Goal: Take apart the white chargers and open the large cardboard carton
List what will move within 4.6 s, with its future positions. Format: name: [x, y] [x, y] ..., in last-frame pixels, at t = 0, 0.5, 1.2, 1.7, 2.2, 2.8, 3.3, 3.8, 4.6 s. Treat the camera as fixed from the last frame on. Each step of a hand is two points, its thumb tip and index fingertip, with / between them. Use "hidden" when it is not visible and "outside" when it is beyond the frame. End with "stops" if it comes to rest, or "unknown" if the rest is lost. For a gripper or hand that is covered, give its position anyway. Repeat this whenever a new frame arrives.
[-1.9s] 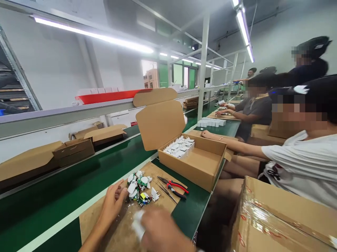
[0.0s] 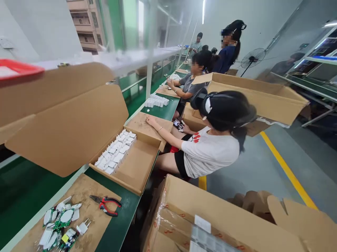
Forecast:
large taped cardboard carton: [216, 224] [216, 224] [203, 241] [198, 236] [193, 233] [191, 234] [192, 230] [193, 232] [206, 251]
metal tweezers: hidden hidden [169, 223] hidden hidden hidden hidden hidden [189, 242]

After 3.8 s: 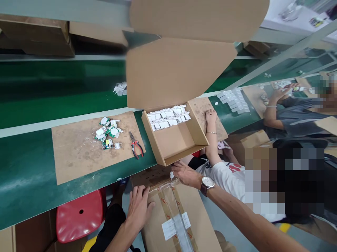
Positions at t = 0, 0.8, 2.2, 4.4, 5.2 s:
large taped cardboard carton: [174, 218] [175, 236] [176, 227] [176, 213] outside
metal tweezers: hidden [170, 221] hidden [169, 201] hidden
left hand: [150, 203]/[150, 188] [153, 194]/[149, 196] [151, 194]/[151, 196] [146, 169]/[147, 166] [164, 219]/[154, 219]
right hand: [177, 177]/[174, 180] [184, 239]/[174, 231] [160, 186]/[162, 184] [174, 205]/[168, 203] [167, 224]/[168, 221]

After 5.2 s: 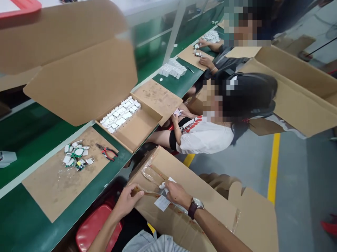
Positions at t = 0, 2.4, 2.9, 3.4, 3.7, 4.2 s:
large taped cardboard carton: [182, 202] [182, 222] [183, 222] [183, 221] [185, 222] [187, 225]
left hand: [146, 188]/[143, 194] outside outside outside outside outside
right hand: [162, 192]/[162, 190] outside [214, 250]/[216, 251] [214, 251]/[215, 251] outside outside

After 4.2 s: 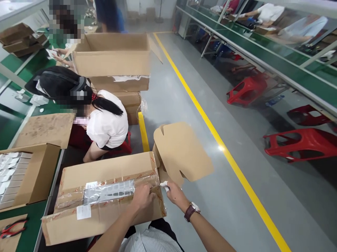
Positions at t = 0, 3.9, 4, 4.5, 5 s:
large taped cardboard carton: [104, 195] [108, 186] [109, 187] [111, 189] [113, 190]
metal tweezers: hidden [121, 174] [120, 179] [111, 182] [118, 182]
left hand: [156, 193]/[152, 191] [93, 178]/[98, 178] [95, 178]/[98, 177] [93, 178]/[96, 178] [92, 178]/[95, 178]
right hand: [162, 187]/[162, 187] [116, 175]/[122, 178] [116, 179]/[122, 182] [109, 183]/[112, 187] [115, 182]/[117, 187]

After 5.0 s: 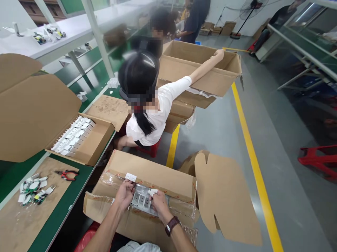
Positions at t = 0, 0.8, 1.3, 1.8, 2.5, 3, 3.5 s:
metal tweezers: [149, 192] [234, 229] [194, 214] [196, 210] [195, 193] [198, 218] [197, 209]
left hand: [130, 175]/[132, 175] [138, 181]/[139, 181] [168, 194]/[170, 194] [178, 197]/[180, 200] [176, 194]/[178, 197] stops
right hand: [146, 190]/[146, 196] [224, 220]/[223, 225] [193, 213]/[191, 214] [193, 209]/[191, 209] [193, 191]/[191, 190] [195, 218]/[193, 214] [192, 210]/[191, 206]

